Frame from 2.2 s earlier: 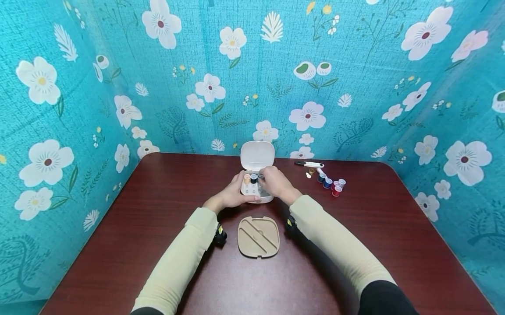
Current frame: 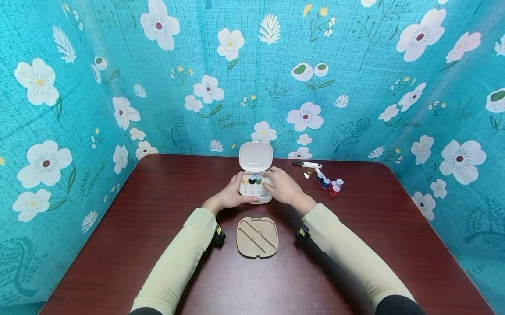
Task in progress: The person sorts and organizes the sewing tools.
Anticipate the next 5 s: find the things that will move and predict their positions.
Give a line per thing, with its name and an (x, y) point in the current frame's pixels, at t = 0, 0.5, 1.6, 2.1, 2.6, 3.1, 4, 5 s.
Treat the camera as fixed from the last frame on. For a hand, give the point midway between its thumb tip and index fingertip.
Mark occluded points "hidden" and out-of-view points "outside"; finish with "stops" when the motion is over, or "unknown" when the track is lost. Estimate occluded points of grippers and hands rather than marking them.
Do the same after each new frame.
right hand: (266, 179) (270, 182) (277, 185) (285, 186) (299, 188) (317, 186) (344, 184) (340, 188)

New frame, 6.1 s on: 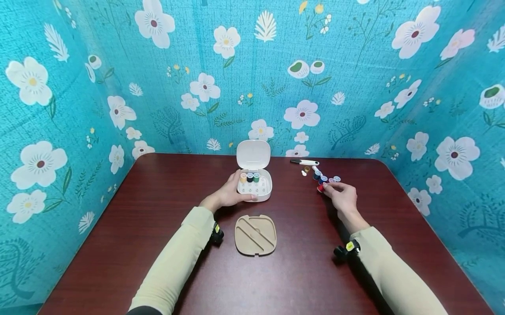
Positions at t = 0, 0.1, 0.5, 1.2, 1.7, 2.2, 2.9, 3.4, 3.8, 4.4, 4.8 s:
red thread spool: (321, 188) (320, 188) (315, 185) (306, 182) (298, 179) (293, 177) (286, 174) (282, 173) (278, 174) (274, 175) (271, 176)
right hand: (330, 184) (328, 184) (323, 182) (314, 178) (306, 176) (301, 173) (294, 169) (289, 169) (285, 170) (280, 171) (278, 173)

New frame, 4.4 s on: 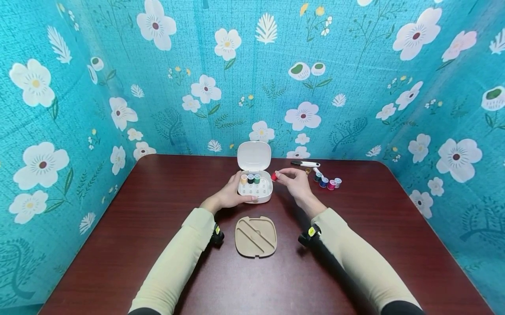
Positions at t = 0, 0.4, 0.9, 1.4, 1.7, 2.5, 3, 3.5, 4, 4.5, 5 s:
red thread spool: (275, 177) (272, 178) (268, 177) (266, 176) stops
right hand: (281, 173) (278, 175) (274, 173) (271, 171) (270, 171) (268, 175) (268, 176) (267, 176) (268, 177) (271, 177) (273, 179)

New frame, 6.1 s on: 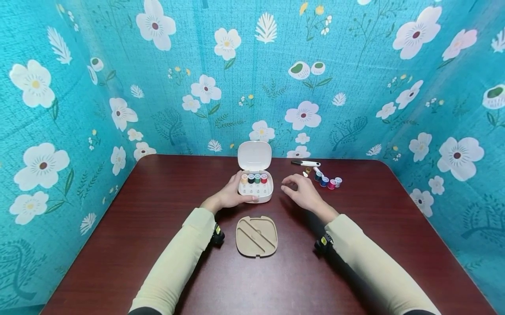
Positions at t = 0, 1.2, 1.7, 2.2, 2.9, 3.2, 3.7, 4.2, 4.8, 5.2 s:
right hand: (287, 186) (308, 191) (323, 192) (340, 187) (339, 183) stops

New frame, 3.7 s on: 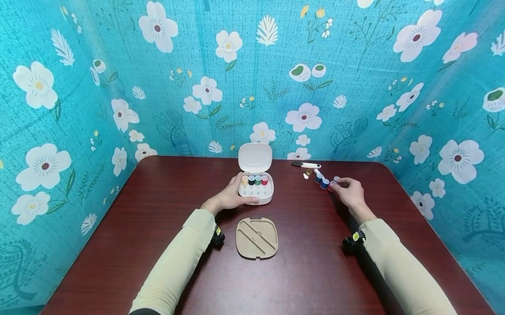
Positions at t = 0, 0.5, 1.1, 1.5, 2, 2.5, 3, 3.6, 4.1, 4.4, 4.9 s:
pink thread spool: (332, 186) (332, 186) (332, 187) (331, 188) (327, 188) (322, 187) (317, 187) (304, 183) (292, 180) (289, 178) (279, 174)
right hand: (339, 182) (339, 182) (340, 182) (339, 183) (335, 183) (330, 182) (325, 181) (311, 178) (299, 175) (296, 172) (286, 168)

